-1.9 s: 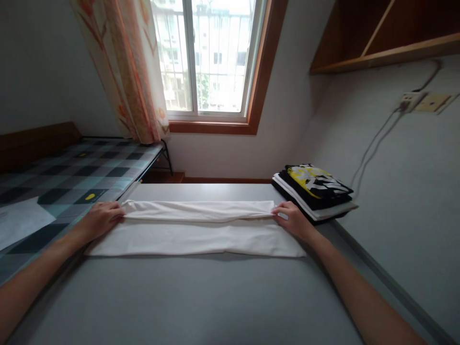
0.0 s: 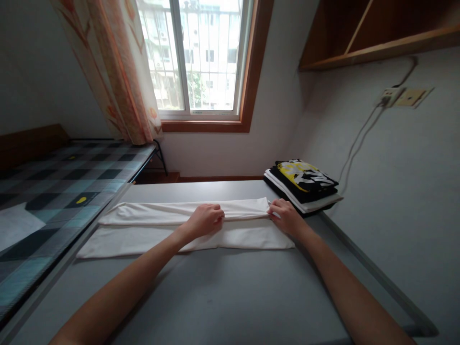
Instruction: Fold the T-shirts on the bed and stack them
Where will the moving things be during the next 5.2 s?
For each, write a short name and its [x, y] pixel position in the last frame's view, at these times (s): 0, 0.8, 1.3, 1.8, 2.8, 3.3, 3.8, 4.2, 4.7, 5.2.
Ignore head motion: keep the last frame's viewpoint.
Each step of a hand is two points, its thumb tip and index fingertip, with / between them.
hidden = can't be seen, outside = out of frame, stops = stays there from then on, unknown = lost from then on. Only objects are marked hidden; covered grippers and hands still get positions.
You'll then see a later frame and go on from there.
left hand: [218, 219]/[221, 222] [216, 224]/[223, 221] [147, 213]/[148, 211] [130, 204]/[125, 206] [115, 197]/[108, 201] [121, 195]/[119, 195] [106, 193]/[101, 193] [159, 204]/[163, 199] [161, 202]/[162, 204] [151, 202]/[150, 204]
right hand: [271, 213]/[269, 216] [248, 206]/[244, 205] [232, 207]/[229, 203] [232, 208]/[230, 203] [233, 208]/[229, 203] [233, 209]/[229, 204] [233, 209]/[230, 203] [228, 211]/[225, 201] [251, 202]/[249, 203] [253, 198]/[252, 200]

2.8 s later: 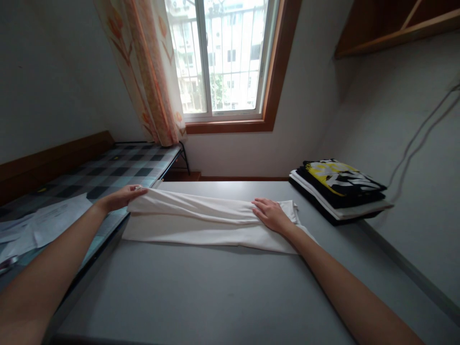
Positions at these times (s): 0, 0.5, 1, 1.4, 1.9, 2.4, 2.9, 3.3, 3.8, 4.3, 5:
left hand: [150, 192]/[145, 195] [155, 190]/[153, 190] [143, 188]/[139, 188] [185, 200]/[188, 196] [186, 199]/[187, 200] [178, 198]/[177, 200] [170, 192]/[170, 188] [160, 199]/[160, 192] [162, 203]/[167, 201] [167, 205]/[171, 202] [156, 206]/[149, 208]
right hand: [254, 209]/[251, 204] [255, 209]/[251, 204] [255, 209]/[251, 204] [249, 211]/[246, 201] [274, 204]/[272, 205] [276, 200]/[275, 202] [269, 201]/[268, 200] [253, 211]/[253, 201] [255, 206]/[255, 197] [253, 210]/[249, 201] [267, 204]/[266, 198]

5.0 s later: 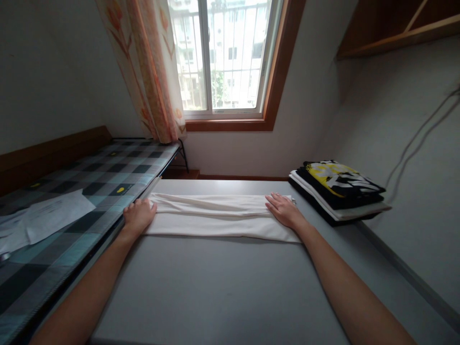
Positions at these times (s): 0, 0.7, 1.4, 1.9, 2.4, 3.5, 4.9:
white T-shirt: [219, 215] [219, 215] [220, 215] [233, 215] [238, 216] stops
left hand: [155, 204]/[147, 206] [152, 206]/[144, 210] [151, 202]/[147, 199] [199, 194]/[199, 189] [218, 204]/[222, 197] [221, 218]/[223, 202] [221, 217]/[222, 202]

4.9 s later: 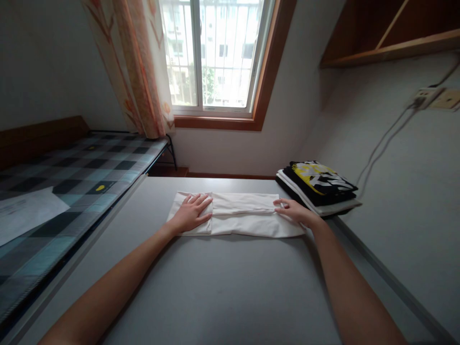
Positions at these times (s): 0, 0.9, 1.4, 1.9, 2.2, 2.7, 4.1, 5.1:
white T-shirt: [231, 214] [214, 212] [213, 213] [213, 214] [211, 213] [211, 213] [205, 214] [204, 213]
left hand: [211, 215]/[213, 200] [211, 215]/[213, 200] [211, 215]/[213, 200] [212, 217]/[220, 212] [212, 212]/[217, 211] [213, 217]/[213, 214] [174, 189]/[174, 195] [172, 205]/[164, 211]
right hand: [276, 210]/[274, 204] [224, 208]/[218, 209] [213, 209]/[209, 206] [224, 194]/[224, 193] [220, 192]/[221, 193] [218, 193]/[219, 194] [202, 204]/[208, 207] [201, 203]/[205, 209]

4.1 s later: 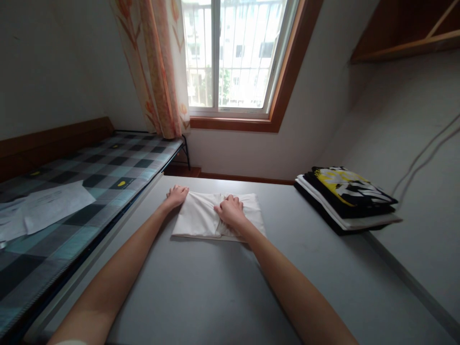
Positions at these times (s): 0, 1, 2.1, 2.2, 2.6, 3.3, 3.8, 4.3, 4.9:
white T-shirt: [218, 217] [217, 216] [217, 215] [217, 215] [217, 216] [219, 216] [219, 215] [226, 210] [214, 209]
left hand: [188, 189]/[187, 195] [186, 205]/[178, 211] [220, 234]/[226, 235] [220, 232]/[222, 235] [225, 231]/[223, 233] [222, 213]/[221, 199] [219, 210]/[218, 197] [226, 215]/[222, 198] [198, 175]/[207, 180]
right hand: [216, 206]/[221, 209] [214, 206]/[218, 211] [238, 195]/[239, 195] [238, 193]/[238, 194] [235, 194]/[235, 194] [234, 195]/[234, 190] [247, 199]/[254, 209] unknown

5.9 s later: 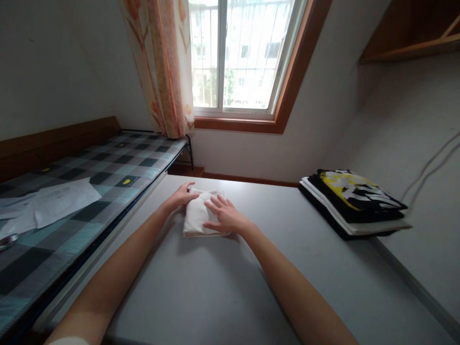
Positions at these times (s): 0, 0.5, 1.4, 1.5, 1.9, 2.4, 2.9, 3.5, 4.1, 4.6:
white T-shirt: [206, 215] [206, 216] [223, 208] [222, 208] [225, 208] [226, 206] [227, 205] [280, 197] [359, 183] [361, 184]
left hand: [200, 195]/[197, 183] [205, 196]/[209, 195] [218, 202]/[221, 194] [218, 204]/[222, 195] [224, 213]/[224, 201] [226, 220]/[228, 219] [228, 218]/[229, 220] [215, 200]/[211, 209] [218, 204]/[212, 213] [217, 205]/[216, 209]
right hand: [203, 227]/[203, 203] [212, 220]/[217, 205] [220, 199]/[221, 191] [219, 201]/[221, 192] [231, 197]/[235, 191] [244, 192]/[248, 195] [235, 196]/[236, 200] [293, 187]/[283, 176] [357, 186]/[377, 188] unknown

